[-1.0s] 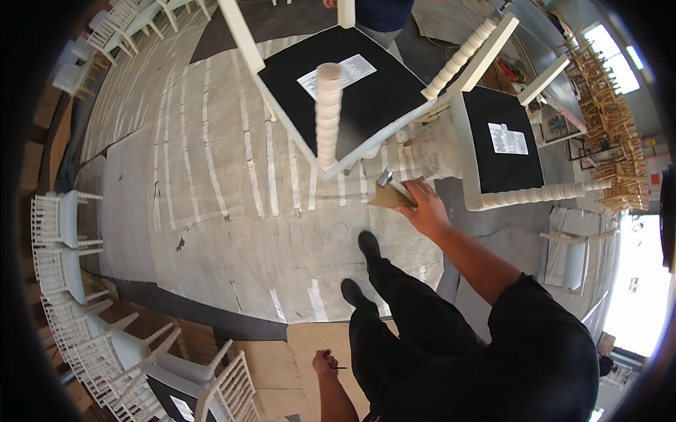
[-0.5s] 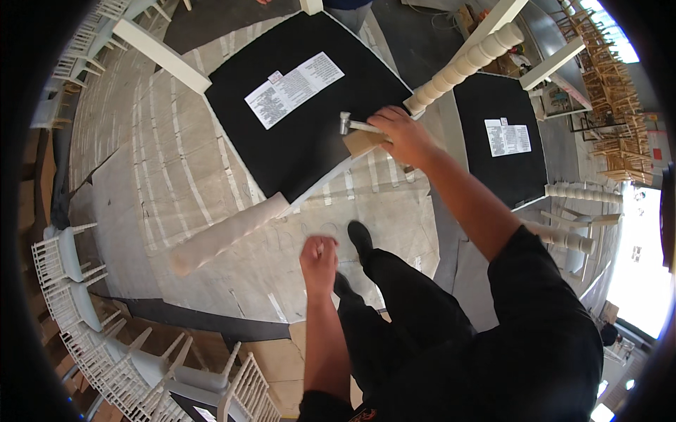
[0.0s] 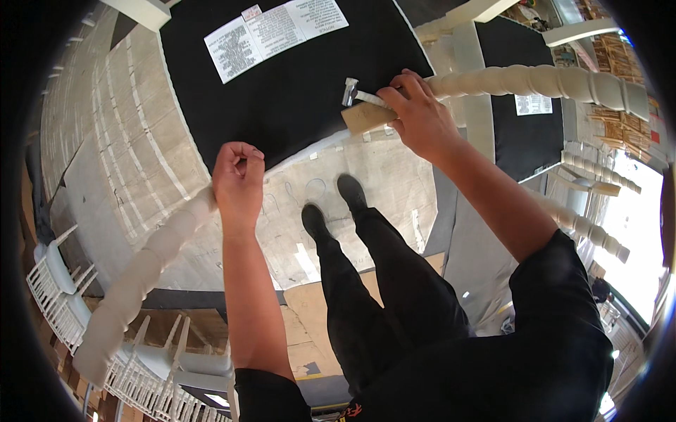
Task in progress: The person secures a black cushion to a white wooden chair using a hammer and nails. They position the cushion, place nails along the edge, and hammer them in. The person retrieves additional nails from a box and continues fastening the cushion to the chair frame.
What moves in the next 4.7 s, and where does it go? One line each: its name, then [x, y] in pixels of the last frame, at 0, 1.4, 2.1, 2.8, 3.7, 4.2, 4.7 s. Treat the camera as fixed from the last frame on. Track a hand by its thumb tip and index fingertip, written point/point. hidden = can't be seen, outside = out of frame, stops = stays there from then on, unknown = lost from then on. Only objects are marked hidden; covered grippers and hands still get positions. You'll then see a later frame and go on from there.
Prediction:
small hammer with pale handle: [369, 98] hidden [361, 65] stops
brown cardboard template: [372, 115] hidden hidden [381, 204] [384, 131] stops
small dark metal nameplate: hidden hidden hidden hidden [308, 143] [317, 148] [333, 150]
tiny nails: hidden hidden hidden [282, 103] hidden hidden [307, 112]
left hand: [259, 147]/[254, 149] [266, 109]/[257, 111] [258, 109]/[254, 110] [272, 105]/[269, 105] [294, 108]/[296, 101] [300, 152]/[301, 140] [315, 152]/[320, 144]
right hand: [397, 116]/[381, 93] [343, 98]/[339, 82] [338, 138]/[336, 130] [385, 207]/[372, 181] [386, 144]/[379, 115] [390, 144]/[385, 123] [384, 151]/[387, 124]

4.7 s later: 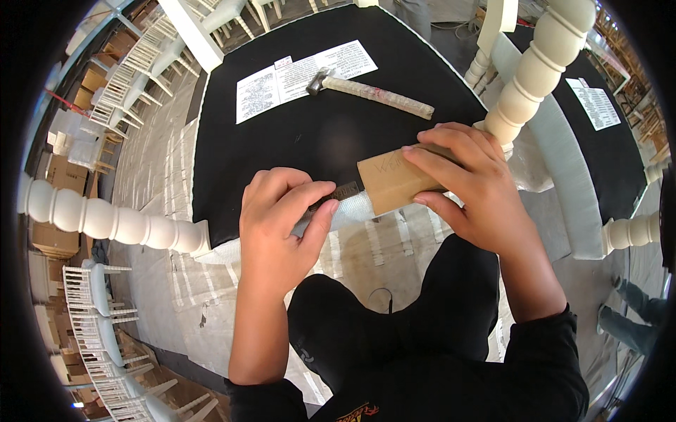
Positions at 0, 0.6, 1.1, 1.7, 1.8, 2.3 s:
right hand: [423, 201]/[413, 153] [419, 204]/[410, 155] [410, 205]/[404, 158] [421, 201]/[411, 155] stops

